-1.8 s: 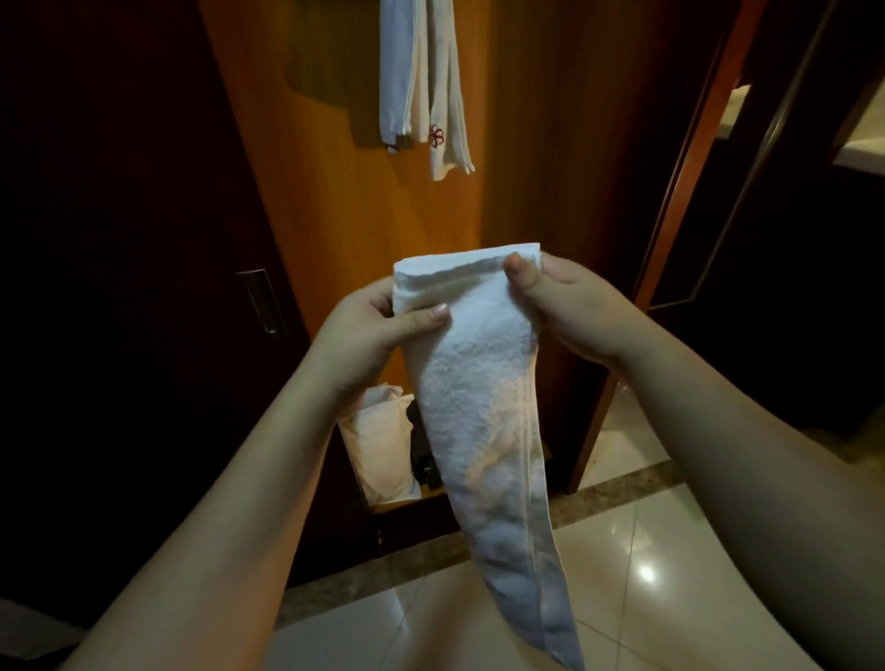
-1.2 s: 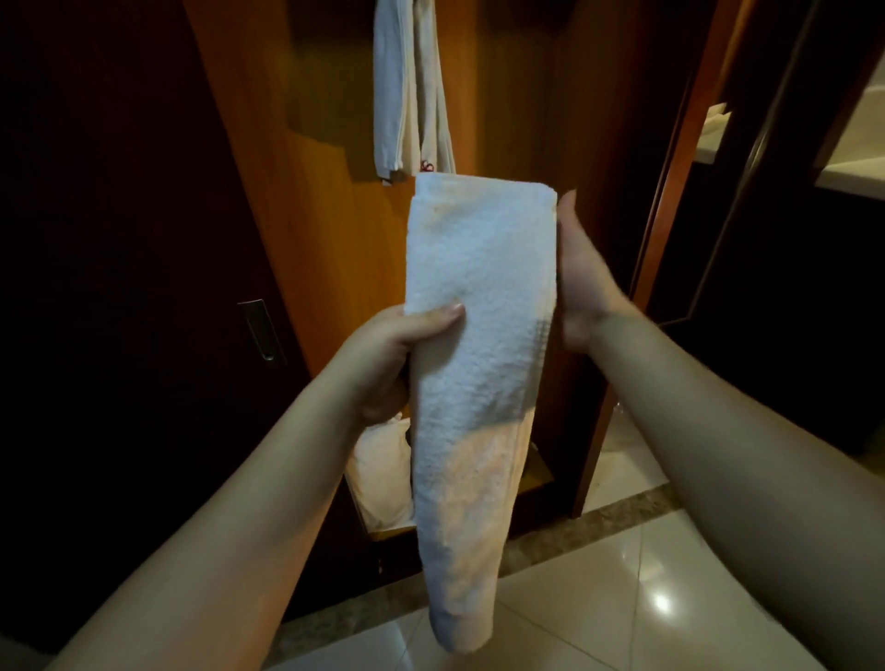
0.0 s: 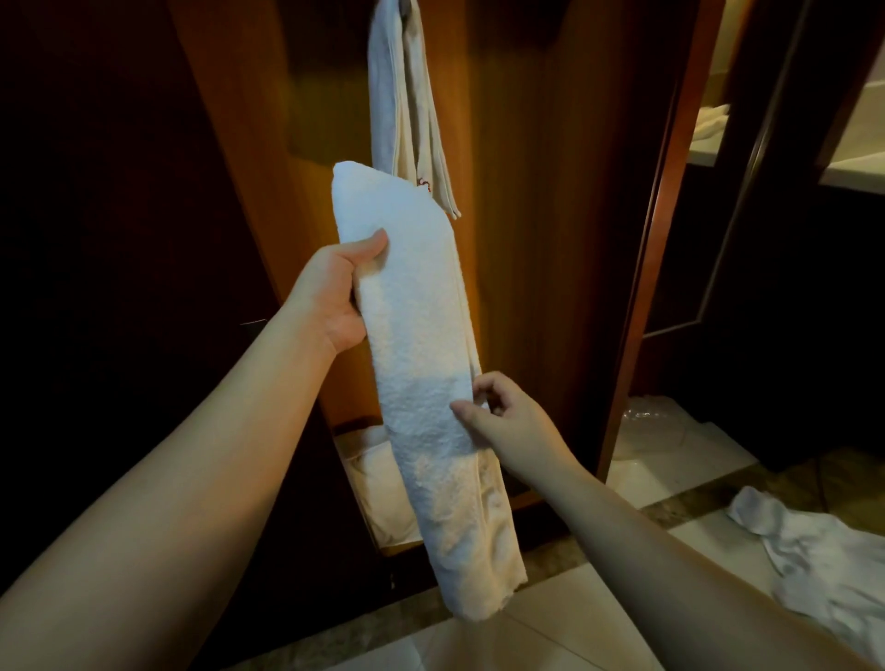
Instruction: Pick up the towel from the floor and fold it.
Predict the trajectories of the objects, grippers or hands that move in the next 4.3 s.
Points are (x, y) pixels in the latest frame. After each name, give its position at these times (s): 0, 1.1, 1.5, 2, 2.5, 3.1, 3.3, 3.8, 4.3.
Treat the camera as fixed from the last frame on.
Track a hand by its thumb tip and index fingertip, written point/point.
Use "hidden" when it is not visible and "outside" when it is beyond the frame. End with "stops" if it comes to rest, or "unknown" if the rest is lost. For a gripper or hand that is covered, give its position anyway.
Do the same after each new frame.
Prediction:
white towel with red flower emblem: (429, 394) (462, 419) (466, 426) (489, 433) (496, 263) (498, 247) (494, 250) (498, 225) (525, 223)
left hand: (396, 239)/(402, 239) (389, 239)/(384, 248) (405, 244)/(396, 257) (400, 269)/(415, 300) (486, 354)/(460, 323) (444, 319)/(440, 339) (483, 336)/(480, 360) (479, 321)/(467, 318) (398, 331)/(395, 330)
right hand: (450, 399)/(460, 392) (464, 428)/(451, 424) (481, 461)/(453, 443) (486, 391)/(463, 415) (510, 244)/(487, 255) (501, 213)/(495, 244) (502, 215)/(500, 246) (477, 217)/(478, 253) (528, 215)/(521, 235)

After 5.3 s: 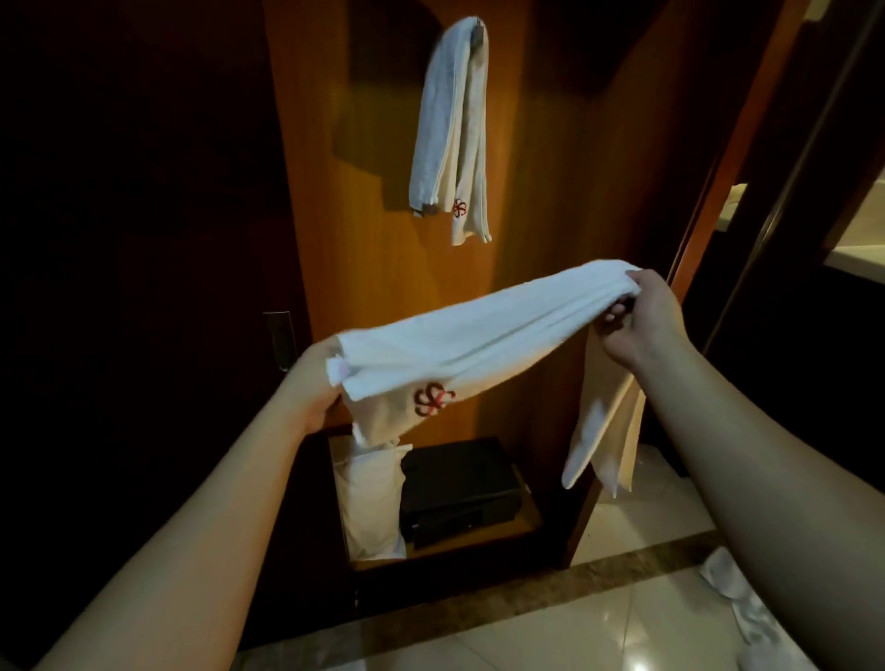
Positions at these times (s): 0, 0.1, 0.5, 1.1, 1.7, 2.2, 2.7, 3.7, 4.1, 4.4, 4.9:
white towel with red flower emblem: (567, 291) (565, 300) (563, 308) (551, 319) (540, 298) (496, 238) (468, 181) (508, 126) (495, 8) outside (457, 18)
left hand: (372, 354)/(383, 339) (351, 339)/(366, 319) (348, 339)/(364, 317) (350, 359)/(359, 356) (361, 421)/(353, 405) (416, 376)/(432, 392) (478, 247)/(491, 266) (445, 104)/(449, 107) outside outside outside/(410, 8)
right hand: (619, 282)/(615, 280) (619, 295)/(610, 289) (622, 300)/(606, 296) (629, 310)/(600, 302) (599, 285)/(565, 273) (502, 213)/(486, 232) (464, 139)/(451, 173) (589, 123)/(577, 139) outside/(569, 26) outside outside/(512, 21)

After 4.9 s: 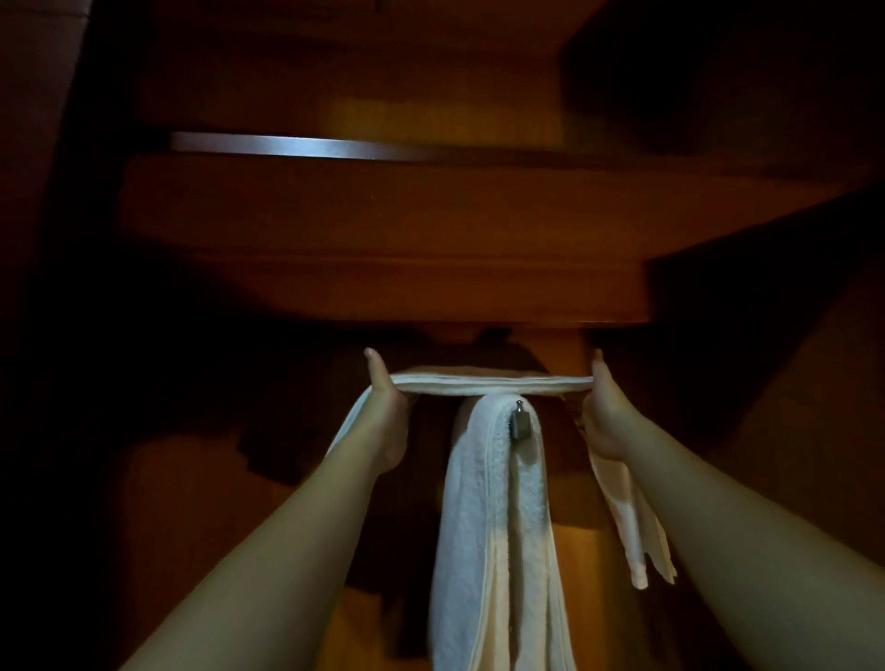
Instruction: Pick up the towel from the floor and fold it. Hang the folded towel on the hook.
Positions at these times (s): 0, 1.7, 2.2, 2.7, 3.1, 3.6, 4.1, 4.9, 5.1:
white towel with red flower emblem: (487, 383) (436, 469) (428, 530) (428, 530) hidden hidden hidden hidden hidden
left hand: (377, 346)/(423, 378) (447, 494)/(487, 523) outside unknown
right hand: (594, 347)/(564, 375) (539, 459)/(530, 481) (655, 667)/outside unknown

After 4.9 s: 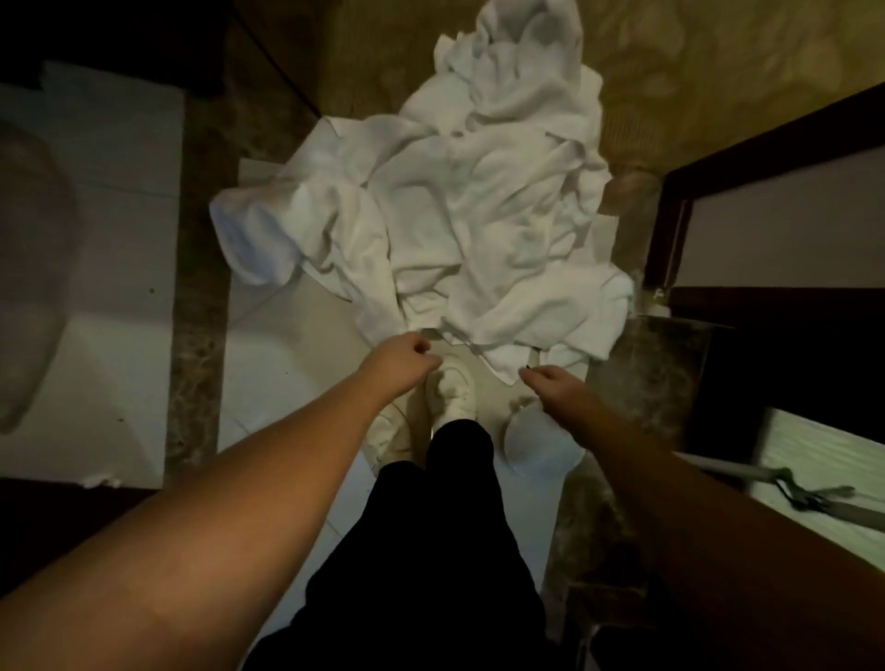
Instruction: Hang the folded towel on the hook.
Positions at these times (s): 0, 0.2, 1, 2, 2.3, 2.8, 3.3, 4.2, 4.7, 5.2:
white towel with purple flower emblem: (553, 311) (553, 311) (555, 310) (260, 350) hidden hidden hidden hidden hidden hidden
left hand: (441, 357)/(429, 347) (458, 346)/(452, 341) (490, 347)/(476, 312) unknown
right hand: (519, 368)/(523, 378) (506, 336)/(506, 349) (500, 327)/(496, 329) unknown

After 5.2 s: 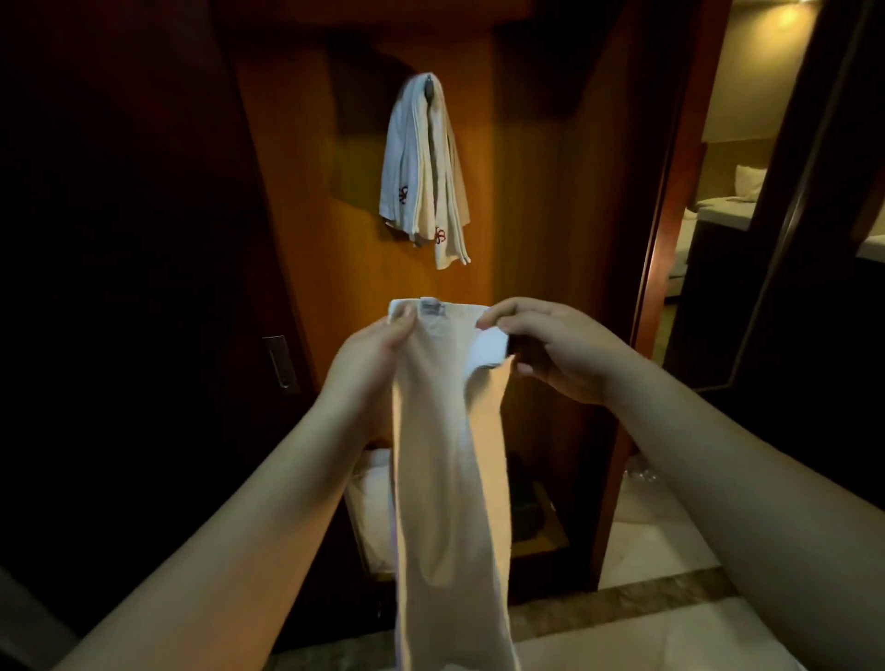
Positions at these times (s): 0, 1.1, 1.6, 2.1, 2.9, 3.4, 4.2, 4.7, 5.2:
white towel with purple flower emblem: (449, 484) (445, 462) (402, 470) (435, 458) (454, 488) (455, 518) (435, 575) (466, 557) (453, 549)
left hand: (415, 308)/(430, 314) (417, 291)/(441, 297) (330, 290)/(355, 288) (340, 285)/(368, 277) (380, 310)/(404, 306) (370, 364)/(383, 372) (419, 412)/(442, 414) (425, 383)/(460, 396) (400, 351)/(460, 360)
right hand: (497, 328)/(475, 331) (467, 323)/(480, 330) (490, 307)/(493, 310) (521, 270)/(509, 272) (529, 299)/(495, 307) (475, 345)/(465, 367) (447, 411)/(417, 418) (424, 471)/(425, 397) (455, 382)/(446, 427)

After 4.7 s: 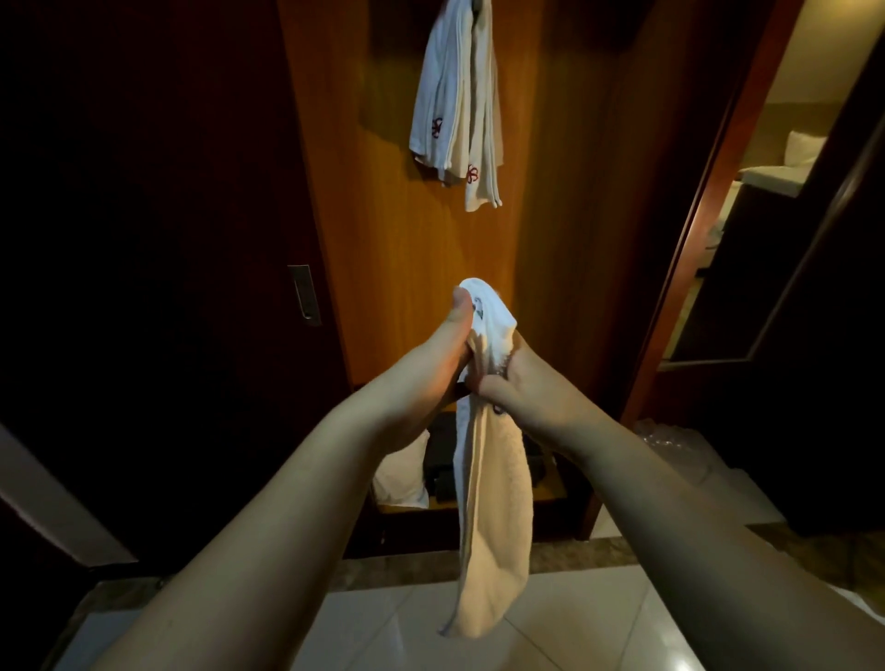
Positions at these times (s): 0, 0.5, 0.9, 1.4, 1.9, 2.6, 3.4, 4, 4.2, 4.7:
white towel with purple flower emblem: (494, 470) (484, 460) (480, 444) (483, 407) (453, 379) (433, 359) (461, 378) (494, 321) (520, 285) (537, 221)
left hand: (470, 296)/(495, 323) (454, 253)/(502, 282) (462, 297)/(465, 268) (477, 300)/(488, 285) (444, 210)/(446, 214) (412, 169)/(412, 192) (439, 167)/(428, 185) (432, 249)/(444, 286) (460, 278)/(460, 285) (458, 333)/(457, 335)
right hand: (459, 387)/(459, 322) (495, 304)/(480, 350) (510, 252)/(472, 275) (521, 179)/(491, 201) (508, 298)/(456, 318) (453, 369)/(453, 364) (472, 417)/(454, 413) (520, 275)/(492, 294) (536, 254)/(509, 273) (559, 178)/(540, 206)

